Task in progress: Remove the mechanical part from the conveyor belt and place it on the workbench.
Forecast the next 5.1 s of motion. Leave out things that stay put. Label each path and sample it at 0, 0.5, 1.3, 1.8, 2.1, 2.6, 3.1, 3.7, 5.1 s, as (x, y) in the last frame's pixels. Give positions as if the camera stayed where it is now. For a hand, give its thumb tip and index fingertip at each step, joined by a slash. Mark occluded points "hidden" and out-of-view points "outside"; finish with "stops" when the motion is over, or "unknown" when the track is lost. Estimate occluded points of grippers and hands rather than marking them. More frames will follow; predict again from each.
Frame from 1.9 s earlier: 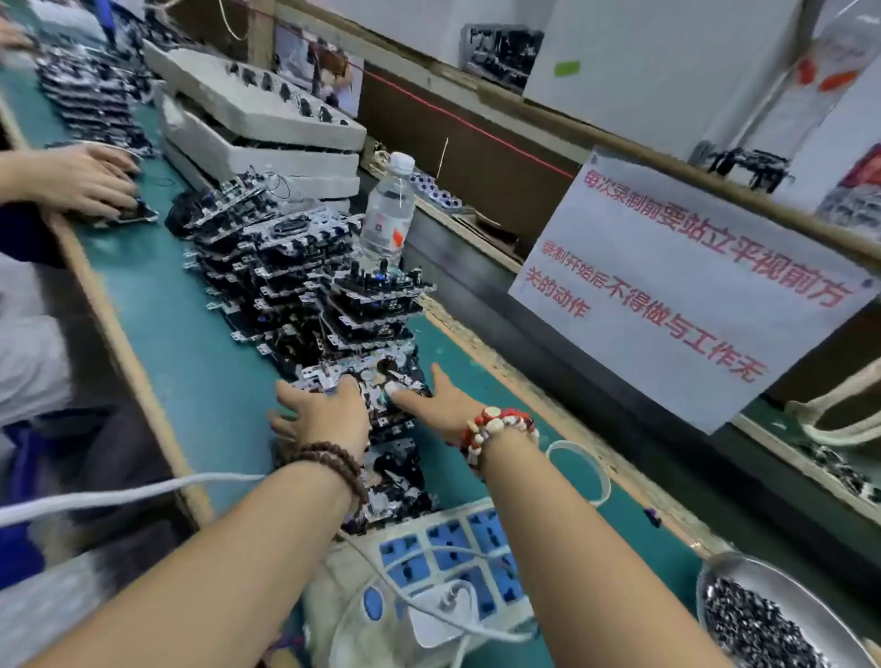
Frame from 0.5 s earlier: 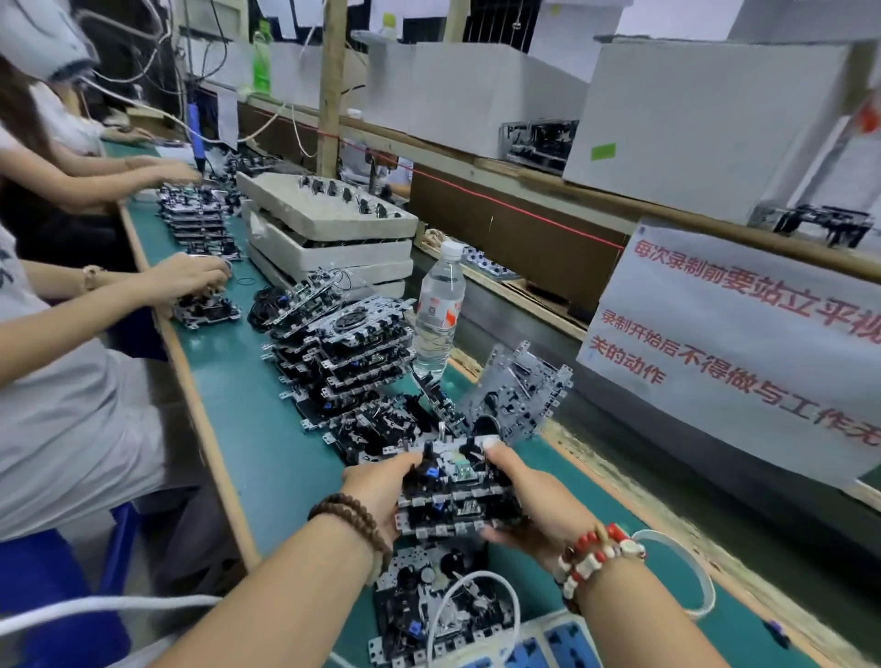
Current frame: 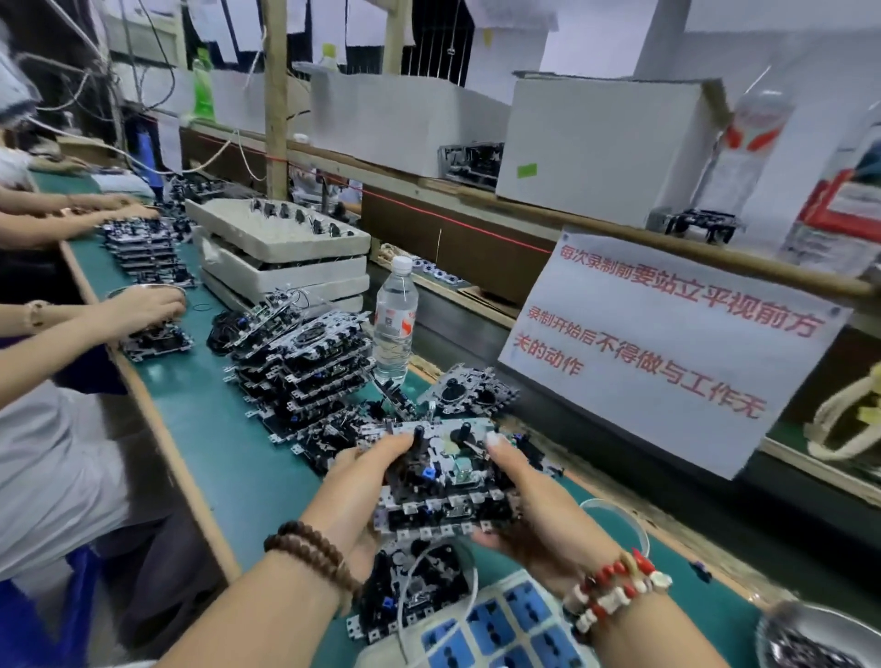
stack of cassette mechanisms: (443, 479) (634, 611) outside outside outside outside outside outside outside
left hand: (425, 434)/(413, 443) (575, 510)/(566, 516) outside outside outside outside outside outside outside
right hand: (478, 443)/(456, 466) (742, 603)/(634, 580) outside outside outside outside outside outside outside

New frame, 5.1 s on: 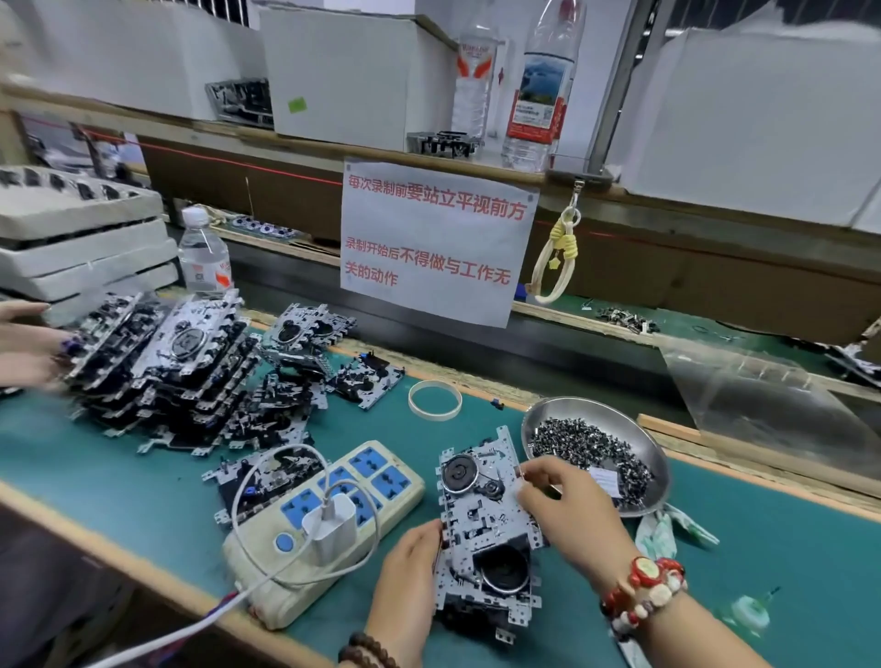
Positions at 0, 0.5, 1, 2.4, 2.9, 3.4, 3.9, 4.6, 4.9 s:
stack of cassette mechanisms: (486, 585) (482, 566) stops
cassette mechanism with black flywheel: (485, 496) (551, 522) (502, 533) (502, 447) (484, 450) (493, 432) (519, 531) (476, 543) (450, 499)
left hand: (435, 523)/(453, 513) (419, 513)/(421, 492) (461, 524)/(461, 549) (460, 434)/(454, 424) (444, 436)/(445, 439) (448, 396)/(454, 404) (473, 494)/(460, 511) (469, 462)/(451, 454) (447, 376)/(430, 362)
right hand: (515, 481)/(510, 463) (540, 462)/(514, 461) (470, 488)/(438, 494) (519, 428)/(527, 442) (502, 449)/(506, 453) (515, 424)/(517, 436) (545, 504)/(562, 516) (478, 528)/(510, 573) (499, 488)/(518, 524)

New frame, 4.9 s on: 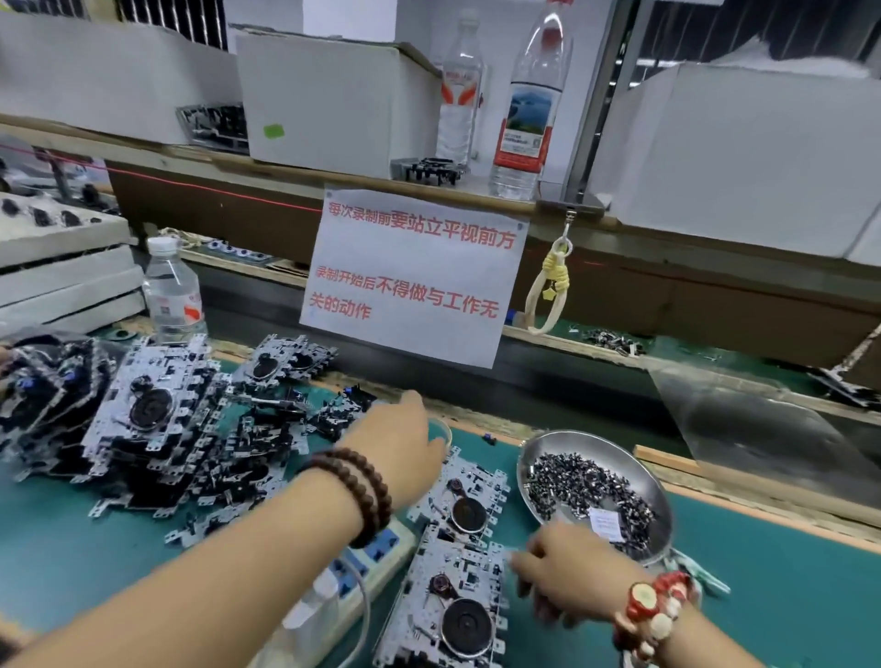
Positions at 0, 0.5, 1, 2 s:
cassette mechanism with black flywheel: (341, 410) (356, 404) (356, 406) (391, 430)
left hand: (437, 424)/(418, 407) (381, 449)/(354, 388) (378, 438)/(346, 388) (405, 433)/(369, 418)
right hand: (496, 545)/(519, 586) (428, 464)/(424, 458) (413, 456)/(407, 442) (429, 465)/(422, 456)

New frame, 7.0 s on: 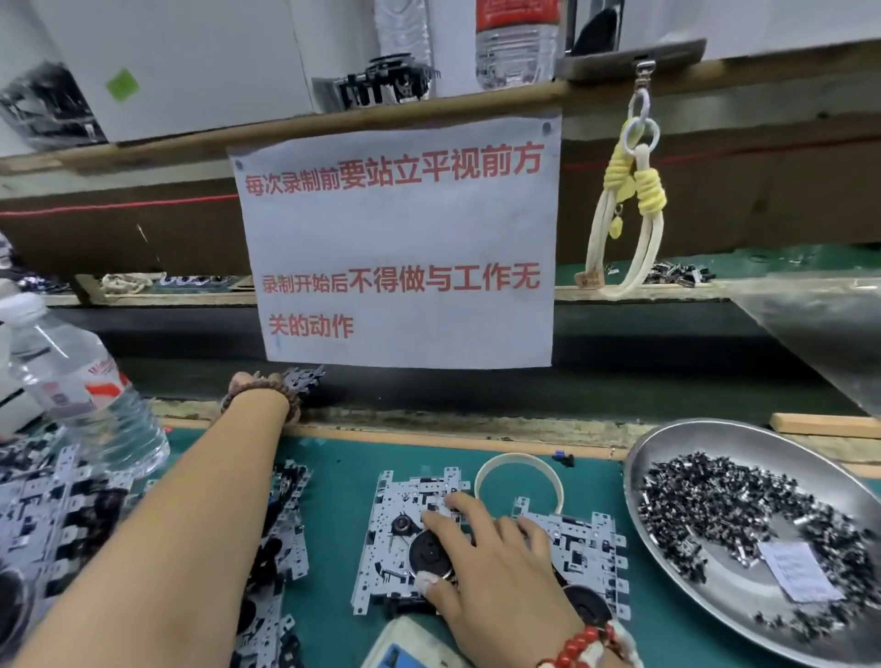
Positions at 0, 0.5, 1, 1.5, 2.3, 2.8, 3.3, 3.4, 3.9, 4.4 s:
cassette mechanism with black flywheel: hidden hidden (372, 407) (395, 424) (433, 413) (488, 417) (626, 459) (648, 487) (718, 659) (661, 624)
cassette mechanism with black flywheel: hidden (304, 362) (349, 387) (372, 404) (397, 398) (438, 374) (555, 427) (572, 460) (696, 657) (509, 647)
right hand: (413, 564)/(416, 498) (418, 565)/(419, 500) (423, 568)/(422, 503) (459, 502)/(453, 459) (446, 390)/(502, 414) (494, 404)/(541, 402) (678, 464)/(620, 402) (731, 467)/(642, 400) (729, 562)/(712, 540) (696, 595)/(680, 528)

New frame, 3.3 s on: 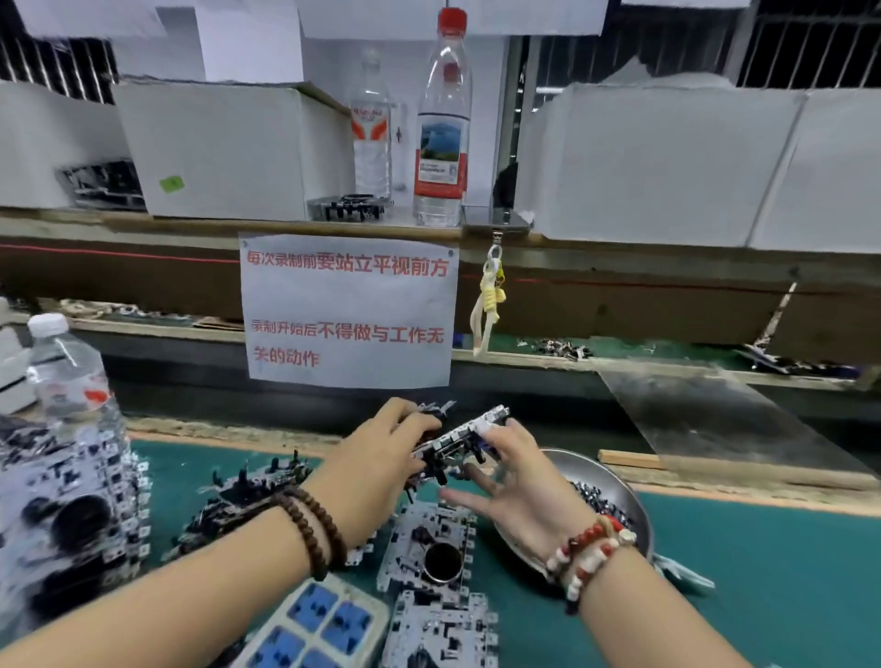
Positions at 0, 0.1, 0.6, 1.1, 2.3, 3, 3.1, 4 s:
cassette mechanism with black flywheel: (461, 441) (469, 454) (504, 559) (488, 558) (436, 531) stops
cassette mechanism with black flywheel: (424, 420) (431, 437) (473, 528) (390, 541) (377, 530) outside outside outside
left hand: (425, 448)/(448, 402) (437, 462)/(454, 414) (481, 547)/(477, 492) (384, 468)/(393, 444) (373, 459)/(381, 437) (683, 618)/(691, 551) (708, 654)/(710, 577) outside/(520, 609)
right hand: (469, 431)/(473, 417) (481, 426)/(484, 416) (503, 494)/(502, 487) (495, 522)/(504, 499) (458, 486)/(453, 454) outside/(617, 639) outside outside

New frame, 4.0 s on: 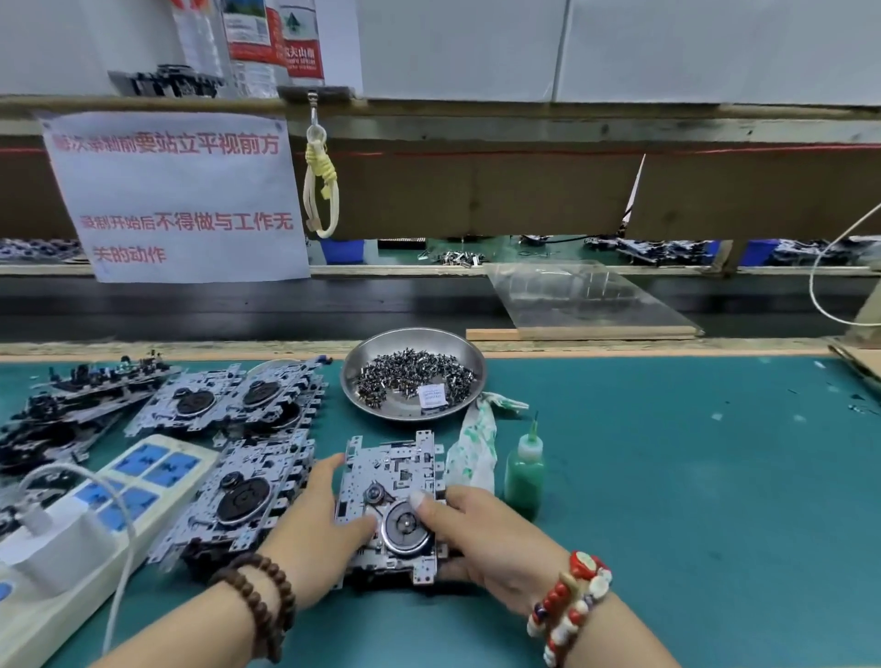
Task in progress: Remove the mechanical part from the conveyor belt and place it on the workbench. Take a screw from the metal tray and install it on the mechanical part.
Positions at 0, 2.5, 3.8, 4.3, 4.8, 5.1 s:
cassette mechanism with black flywheel: (392, 512) (402, 535) stops
left hand: (378, 502)/(343, 437) (414, 462)/(438, 433) (422, 485)/(438, 429) (423, 454)/(435, 455) (437, 464)/(430, 475) (437, 465)/(430, 479)
right hand: (400, 496)/(391, 505) (412, 374)/(409, 371) (443, 474)/(426, 469) (446, 480)/(437, 479) (444, 487)/(432, 477) (438, 483)/(430, 483)

